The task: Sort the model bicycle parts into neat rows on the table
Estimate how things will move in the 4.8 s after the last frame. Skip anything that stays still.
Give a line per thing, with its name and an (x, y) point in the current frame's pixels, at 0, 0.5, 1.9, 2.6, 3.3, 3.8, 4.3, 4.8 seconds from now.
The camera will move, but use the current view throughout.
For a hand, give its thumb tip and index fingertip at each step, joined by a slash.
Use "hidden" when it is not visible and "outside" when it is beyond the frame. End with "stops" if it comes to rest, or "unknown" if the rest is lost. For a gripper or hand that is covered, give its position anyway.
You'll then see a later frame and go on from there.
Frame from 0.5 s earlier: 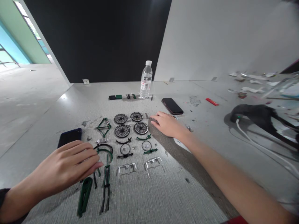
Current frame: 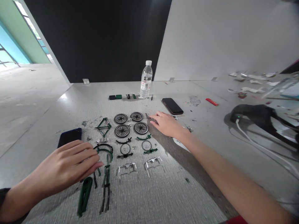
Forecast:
thin silver rod: hidden hidden hidden (178, 118) (171, 114) (166, 113) (166, 111) (162, 113)
right hand: (152, 121)/(148, 118) (151, 121)/(147, 117) (151, 121)/(147, 117) (179, 117)/(179, 119) (173, 114)/(168, 112) (163, 111)/(160, 109) (167, 110)/(167, 112) (165, 112)/(164, 114)

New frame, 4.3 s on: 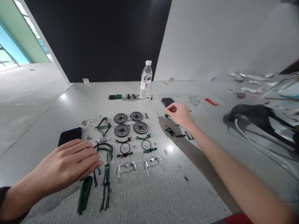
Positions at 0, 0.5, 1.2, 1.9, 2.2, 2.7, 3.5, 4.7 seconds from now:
thin silver rod: (165, 110) (162, 112) (161, 114) (160, 114) (160, 113) stops
right hand: (167, 110)/(166, 111) (165, 112)/(163, 114) (164, 115)/(161, 116) (162, 116)/(160, 116) stops

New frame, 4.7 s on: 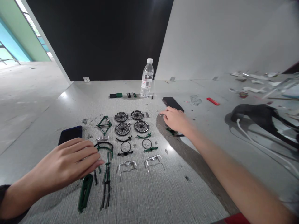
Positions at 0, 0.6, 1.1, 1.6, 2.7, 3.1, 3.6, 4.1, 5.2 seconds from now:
thin silver rod: hidden hidden (177, 122) hidden (162, 111) (163, 111) (163, 112) (161, 113) (159, 112)
right hand: (165, 116)/(159, 114) (177, 117)/(178, 119) (177, 122)/(181, 124) unknown

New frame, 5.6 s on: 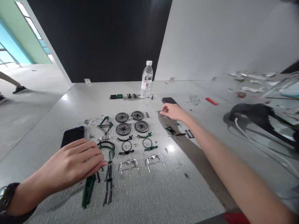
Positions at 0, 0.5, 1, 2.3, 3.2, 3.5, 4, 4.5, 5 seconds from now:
green triangular bicycle frame piece: (171, 130) (171, 130) (171, 130) (171, 130) (170, 129) (177, 128) (182, 127) stops
small silver sprocket: (166, 125) (166, 125) (166, 125) (166, 125) (166, 125) (166, 125) (170, 124) (164, 125) (165, 118)
left hand: (103, 160)/(102, 161) (104, 160)/(103, 161) (103, 160)/(102, 160) (103, 159)/(102, 160) (104, 159)/(104, 160) (104, 159)/(104, 160) (104, 160)/(104, 160) (116, 172)/(113, 171) outside/(212, 220)
right hand: (161, 112)/(163, 112) (162, 114)/(163, 112) (161, 114)/(163, 112) (174, 116)/(176, 117) (169, 132)/(172, 128) (175, 131)/(177, 127) (170, 122)/(172, 121) (163, 124)/(166, 126) (164, 118)/(168, 118)

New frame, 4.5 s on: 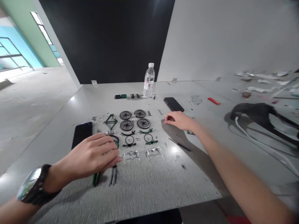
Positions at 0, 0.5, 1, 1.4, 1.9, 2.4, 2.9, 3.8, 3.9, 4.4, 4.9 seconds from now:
small silver sprocket: (165, 123) (166, 115) (159, 121) (154, 122) (153, 121) (152, 121) (155, 122) stops
small silver crank piece: hidden hidden hidden hidden hidden hidden (177, 114) (164, 117) (164, 116) (163, 117) (167, 116)
left hand: (121, 156)/(118, 156) outside/(203, 200) (224, 211)/(205, 162) (216, 198)/(204, 165) (217, 198)/(205, 168) (211, 198)/(206, 167) (214, 198)/(208, 167) (211, 199)/(206, 167) (211, 198)/(207, 167) (211, 196)/(207, 167) (211, 195)/(207, 166)
right hand: (164, 122)/(167, 123) (165, 115)/(169, 116) (159, 122)/(159, 122) (154, 121)/(154, 122) (157, 122)/(152, 120) (157, 123)/(151, 121) (181, 114)/(178, 114) (165, 117)/(163, 118) (166, 117)/(164, 118) (168, 118)/(162, 119) (175, 113)/(169, 111)

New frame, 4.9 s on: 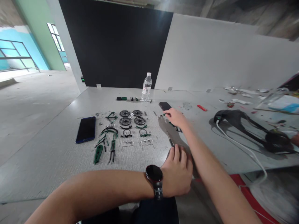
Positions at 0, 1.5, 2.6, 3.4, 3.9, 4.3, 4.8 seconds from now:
small silver crank piece: (160, 116) (152, 118) (152, 119) (152, 118) (151, 113) stops
right hand: (166, 114)/(162, 112) (152, 117)/(150, 118) (152, 118)/(150, 119) (154, 118)/(151, 118) (152, 114)/(151, 114) (153, 109)/(152, 108) (170, 113)/(168, 113)

